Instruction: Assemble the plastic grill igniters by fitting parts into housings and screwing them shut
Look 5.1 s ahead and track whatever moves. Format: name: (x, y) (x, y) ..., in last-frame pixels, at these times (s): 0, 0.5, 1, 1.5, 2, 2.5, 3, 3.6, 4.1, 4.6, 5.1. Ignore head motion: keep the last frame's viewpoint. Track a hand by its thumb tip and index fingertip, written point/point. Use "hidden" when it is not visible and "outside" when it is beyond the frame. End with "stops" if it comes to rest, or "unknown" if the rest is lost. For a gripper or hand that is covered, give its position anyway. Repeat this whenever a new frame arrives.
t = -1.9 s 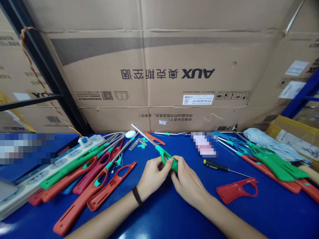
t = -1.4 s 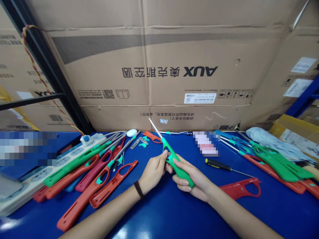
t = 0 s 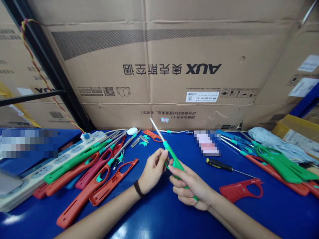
green grill igniter: (175, 161) (171, 158) (166, 155) (166, 158) (181, 160) (187, 176) (184, 173) (181, 172) (181, 172) (179, 169) (176, 168)
left hand: (168, 151)/(167, 162) (173, 155)/(175, 154) (167, 150)/(169, 149) (169, 149)/(169, 158) (181, 171)/(188, 164) (187, 185)/(191, 178) (182, 180)/(186, 171) (122, 164)/(122, 165) (124, 163)/(123, 164) (125, 163)/(125, 164) (152, 167)/(151, 168)
right hand: (169, 165)/(168, 165) (166, 168)/(168, 166) (172, 162)/(173, 166) (172, 159)/(175, 167) (188, 157)/(192, 169) (191, 175)/(196, 184) (177, 157)/(179, 161) (191, 153)/(192, 154) (187, 176)/(184, 160) (190, 177)/(183, 164) (184, 170)/(182, 171)

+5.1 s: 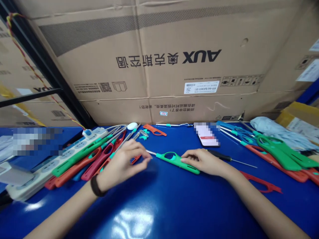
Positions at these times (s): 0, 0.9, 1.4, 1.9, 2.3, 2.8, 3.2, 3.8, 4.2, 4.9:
green grill igniter: (174, 160) (177, 168) (176, 168) (176, 168) (176, 168) (175, 166) (176, 164) (174, 165) (168, 164) (169, 163)
black and yellow screwdriver: (224, 157) (224, 157) (224, 157) (224, 157) (224, 157) (224, 157) (224, 157) (224, 157) (221, 146) (206, 139)
left hand: (150, 159)/(150, 160) (194, 177)/(196, 181) (196, 179)/(199, 182) (195, 179)/(199, 181) (195, 180)/(200, 182) (198, 180)/(202, 179) (195, 189)/(203, 179) (192, 185)/(201, 175) (185, 176)/(196, 171) (184, 174)/(195, 169)
right hand: (182, 161)/(181, 163) (187, 156)/(184, 160) (187, 157)/(184, 159) (188, 157)/(184, 158) (188, 156)/(185, 158) (188, 156)/(184, 157) (190, 152)/(186, 154) (213, 140)/(213, 142) (213, 148)/(212, 144) (202, 139)/(206, 133)

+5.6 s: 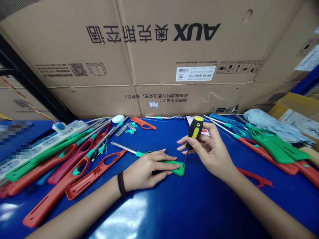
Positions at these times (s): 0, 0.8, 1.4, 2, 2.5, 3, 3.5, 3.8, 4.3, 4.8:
right hand: (189, 138)/(195, 129) (189, 140)/(195, 130) (190, 138)/(196, 129) (190, 137)/(198, 129) (197, 135)/(194, 130) (193, 123)/(182, 128) (191, 135)/(191, 127) (191, 137)/(190, 131) (203, 129)/(187, 135) (196, 136)/(191, 136)

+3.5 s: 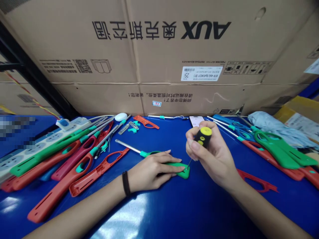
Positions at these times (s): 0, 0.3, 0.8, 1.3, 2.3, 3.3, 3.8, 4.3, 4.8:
black and yellow screwdriver: (200, 142) (201, 144) (201, 145) (202, 146) (198, 148) (199, 148) stops
right hand: (199, 136)/(199, 129) (199, 139)/(198, 133) (213, 131)/(194, 137) (205, 138)/(199, 138) (205, 140)/(200, 138) (207, 135)/(197, 138) (214, 134)/(202, 136) (213, 134)/(197, 140) (199, 145)/(204, 139)

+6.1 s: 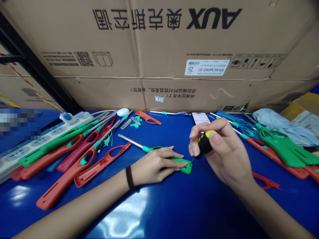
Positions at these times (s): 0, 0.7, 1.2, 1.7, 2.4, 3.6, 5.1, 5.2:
green grill igniter: (161, 156) (161, 156) (161, 156) (161, 156) (160, 156) (160, 156) (168, 148) (168, 150)
black and yellow screwdriver: (203, 145) (206, 144) (206, 145) (204, 148) (204, 147) (210, 145) (190, 149) (186, 154)
left hand: (179, 169)/(189, 166) (179, 169)/(189, 166) (179, 169)/(189, 166) (179, 168)/(189, 165) (179, 169)/(189, 165) (178, 169)/(189, 166) (163, 140)/(158, 159) (168, 144)/(160, 158)
right hand: (209, 132)/(206, 133) (218, 128)/(206, 133) (218, 129)/(203, 134) (215, 134)/(200, 141) (215, 132)/(200, 139) (223, 130)/(206, 135) (182, 153)/(176, 148) (180, 154)/(175, 148)

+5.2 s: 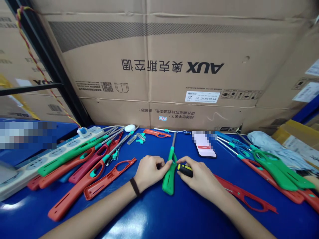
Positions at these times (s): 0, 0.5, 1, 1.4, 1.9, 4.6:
green grill igniter: (171, 166) (172, 161) (77, 150) (71, 150) (84, 149) (77, 158)
black and yellow screwdriver: (187, 171) (193, 165) (184, 167) (185, 160) (197, 155) (197, 155)
red housing half, hollow side: (110, 179) (110, 179) (110, 179) (110, 179) (121, 179) (181, 166)
left hand: (171, 161)/(163, 174) (170, 173)/(160, 178) (68, 162)/(66, 166) (65, 155)/(57, 152) (127, 189)/(128, 179) (104, 140)/(103, 138)
right hand: (182, 171)/(177, 165) (184, 162)/(185, 158) (183, 170)/(177, 164) (185, 162)/(179, 155) (177, 170)/(171, 166) (184, 170)/(181, 168)

